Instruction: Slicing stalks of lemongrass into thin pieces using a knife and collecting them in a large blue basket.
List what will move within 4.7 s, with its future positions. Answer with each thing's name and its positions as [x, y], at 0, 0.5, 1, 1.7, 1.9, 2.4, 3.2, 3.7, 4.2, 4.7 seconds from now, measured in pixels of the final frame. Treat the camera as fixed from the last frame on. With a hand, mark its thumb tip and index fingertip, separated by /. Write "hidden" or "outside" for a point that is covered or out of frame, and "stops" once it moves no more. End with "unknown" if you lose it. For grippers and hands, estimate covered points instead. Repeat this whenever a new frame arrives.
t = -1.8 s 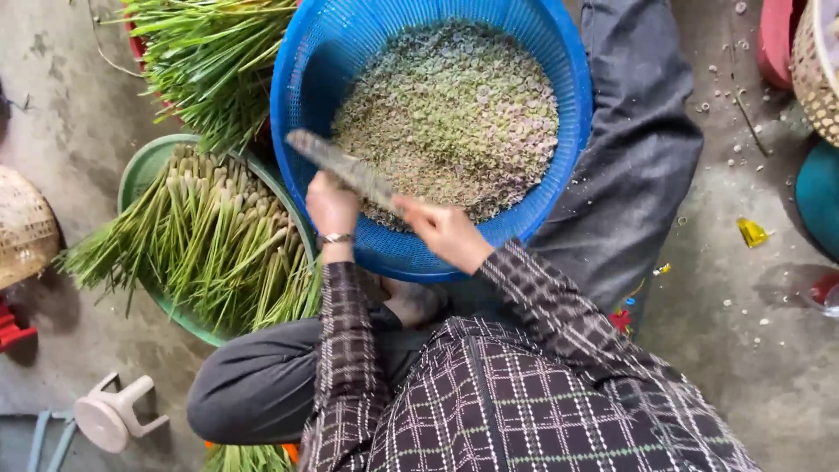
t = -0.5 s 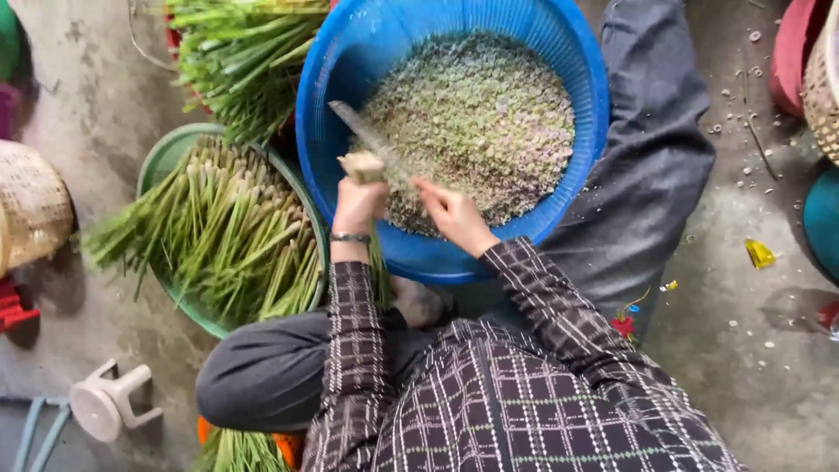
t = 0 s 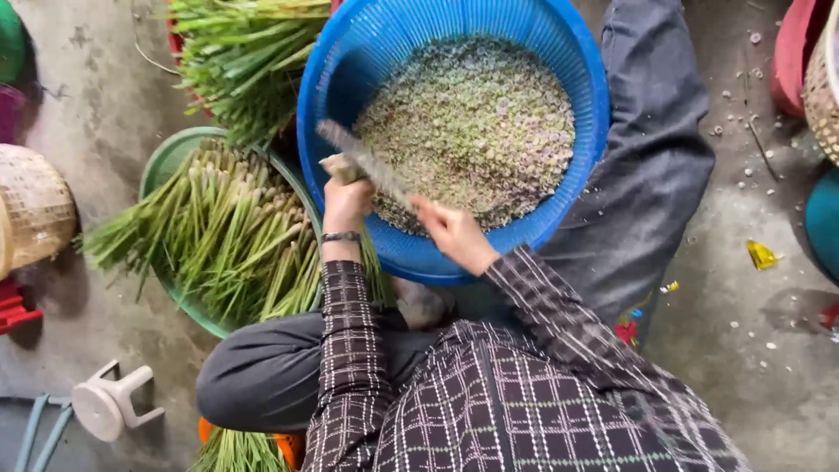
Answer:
slicing knife with red-brown handle: [383, 176] [390, 157] [386, 160] [390, 158] [398, 170] [433, 168] [433, 168] [431, 172] [410, 149] [396, 155]
bundle of lemongrass stalks: [351, 210] [360, 212] [371, 215] [382, 218] [370, 211] [202, 220] [189, 231] [193, 235] [325, 243] [343, 241]
left hand: [372, 191]/[369, 187] [379, 189]/[380, 184] [389, 197]/[387, 189] [402, 200]/[401, 190] [397, 195]/[398, 188] [288, 225]/[283, 204] [295, 227]/[285, 224] [299, 224]/[297, 205] [386, 204]/[388, 178] [394, 193]/[389, 183]
right hand: [423, 212]/[411, 195] [426, 200]/[414, 184] [423, 194]/[412, 181] [428, 192]/[415, 181] [438, 203]/[425, 190] [601, 151]/[609, 148] [518, 185]/[522, 177] [473, 182]/[470, 180] [438, 194]/[432, 171] [430, 181]/[419, 167]

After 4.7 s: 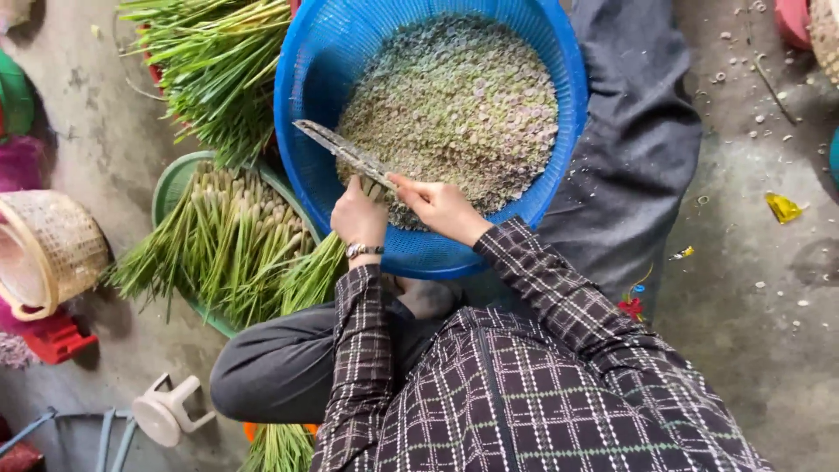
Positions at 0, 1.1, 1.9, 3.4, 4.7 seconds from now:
slicing knife with red-brown handle: [366, 165] [385, 144] [366, 178] [391, 135] [369, 168]
bundle of lemongrass stalks: [330, 254] [347, 249] [320, 252] [338, 263] [305, 245]
left hand: [377, 198]/[370, 188] [389, 210]/[390, 196] [357, 196]/[353, 183] [383, 194]/[380, 180] [361, 184]/[358, 187]
right hand: [404, 188]/[393, 174] [409, 172]/[410, 186] [406, 205]/[398, 194] [413, 164]/[410, 168] [407, 196]/[397, 185]

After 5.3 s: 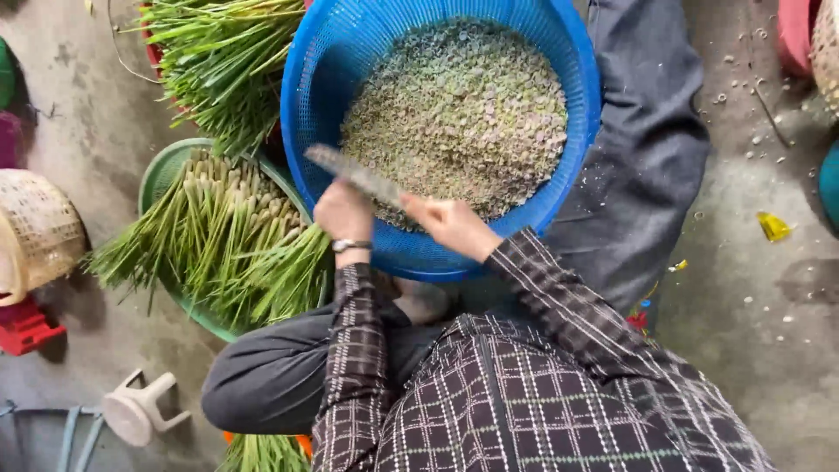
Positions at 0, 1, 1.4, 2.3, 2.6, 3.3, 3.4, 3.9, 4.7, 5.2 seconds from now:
slicing knife with red-brown handle: [374, 185] [394, 164] [379, 162] [376, 180] [374, 170] [399, 161] [384, 165] [369, 167] [424, 167] [424, 167]
bundle of lemongrass stalks: [309, 249] [319, 250] [345, 270] [331, 262] [342, 268] [347, 261] [336, 261] [346, 269] [346, 285] [330, 197]
left hand: [357, 199]/[358, 194] [364, 179]/[357, 176] [384, 197]/[378, 188] [363, 195]/[362, 190] [385, 206]/[380, 194] [398, 189]/[391, 186] [386, 179]/[378, 184] [392, 214]/[386, 198] [415, 235]/[424, 232] [421, 178]/[421, 148]
right hand: [411, 205]/[404, 207] [427, 188]/[421, 188] [415, 194]/[408, 186] [412, 208]/[401, 201] [406, 195]/[398, 187] [424, 191]/[420, 193] [425, 189]/[420, 191] [405, 197]/[398, 189] [402, 229]/[404, 211] [433, 152]/[432, 164]

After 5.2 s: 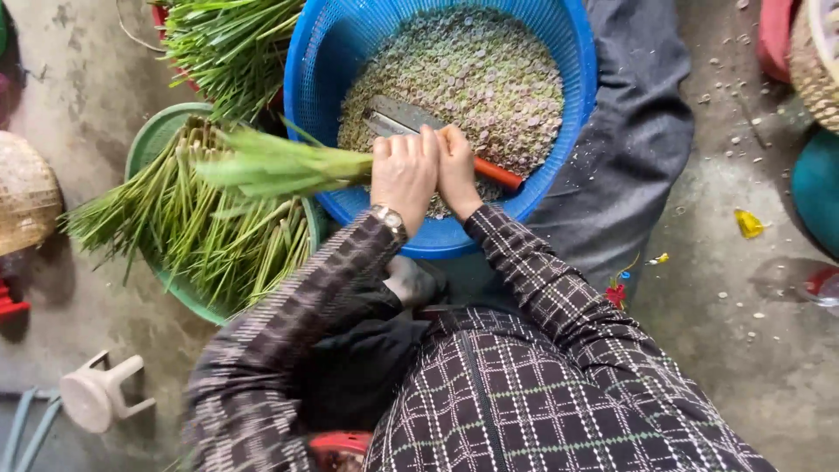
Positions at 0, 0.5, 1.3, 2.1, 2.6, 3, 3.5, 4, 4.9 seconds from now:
slicing knife with red-brown handle: [422, 123] [422, 123] [416, 129] [374, 113] [379, 115] [382, 107] [393, 105] [384, 118] [377, 127]
bundle of lemongrass stalks: [328, 167] [344, 206] [320, 228] [328, 229] [338, 234] [338, 230] [327, 222] [345, 235] [339, 235]
left hand: [420, 156]/[423, 128] [415, 188]/[417, 176] [379, 190]/[383, 168] [389, 180]/[381, 171] [400, 197]/[397, 182] [402, 190]/[400, 179] [376, 152]/[375, 145] [384, 167]/[385, 166] [386, 177]/[380, 171]
right hand: [433, 134]/[430, 146] [435, 164]/[439, 162] [471, 181]/[455, 133] [425, 177]/[418, 162] [421, 167]/[413, 157] [426, 165]/[418, 150] [435, 168]/[427, 158] [430, 170]/[421, 156] [417, 177]/[407, 160]

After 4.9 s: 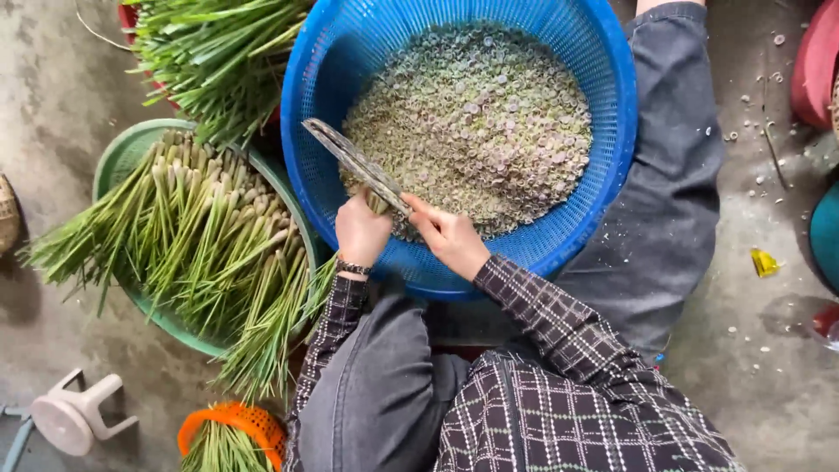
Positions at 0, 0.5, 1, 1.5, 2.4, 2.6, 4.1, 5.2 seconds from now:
slicing knife with red-brown handle: [375, 181] [386, 204] [393, 176] [378, 181] [460, 146] [461, 146] [444, 150] [386, 167]
bundle of lemongrass stalks: [328, 271] [311, 260] [328, 273] [324, 270] [322, 271] [337, 265] [295, 256] [337, 248]
left hand: [378, 208]/[371, 199] [364, 197]/[358, 190] [385, 228]/[384, 216] [385, 226]/[379, 218] [384, 228]/[383, 193] [417, 234]/[410, 229] [370, 204]/[365, 179] [374, 206]/[370, 202]
right hand: [415, 218]/[403, 199] [434, 225]/[418, 209] [431, 212]/[418, 196] [422, 222]/[408, 200] [443, 217]/[457, 193] [388, 214]/[407, 197] [459, 194]/[458, 170] [417, 216]/[405, 188]

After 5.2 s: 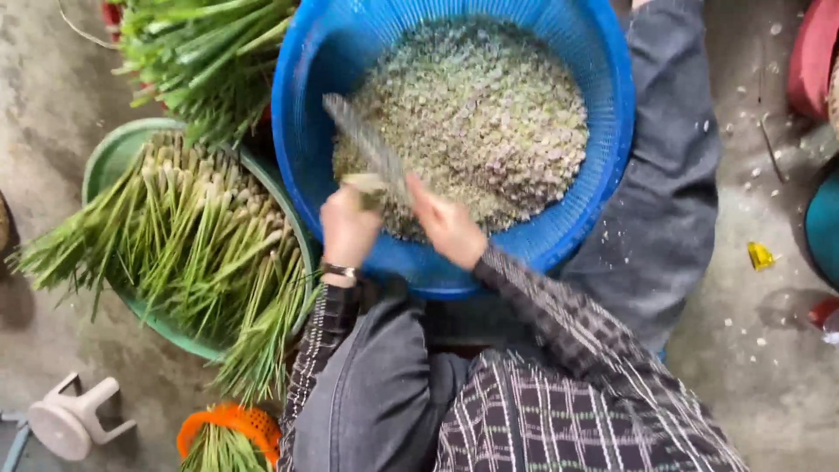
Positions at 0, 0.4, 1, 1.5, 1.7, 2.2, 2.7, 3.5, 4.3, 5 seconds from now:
slicing knife with red-brown handle: [387, 161] [370, 165] [399, 167] [388, 175] [393, 175] [403, 149] [407, 156] [375, 156] [374, 185] [374, 185]
bundle of lemongrass stalks: [334, 243] [345, 243] [311, 243] [293, 235] [290, 238] [311, 238] [322, 250] [326, 261] [372, 272] [337, 211]
left hand: [373, 201]/[369, 196] [384, 215]/[381, 208] [374, 204]/[374, 195] [359, 195]/[361, 189] [358, 191]/[361, 182] [376, 203]/[378, 195] [373, 201]/[377, 190] [393, 219]/[392, 208] [463, 264]/[463, 250] [427, 180]/[427, 159]
right hand: [418, 212]/[405, 183] [404, 207]/[392, 177] [434, 214]/[421, 196] [425, 222]/[412, 195] [436, 211]/[419, 183] [434, 197]/[419, 180] [435, 199]/[423, 191] [424, 198]/[410, 177] [431, 261]/[432, 219] [445, 173]/[441, 182]

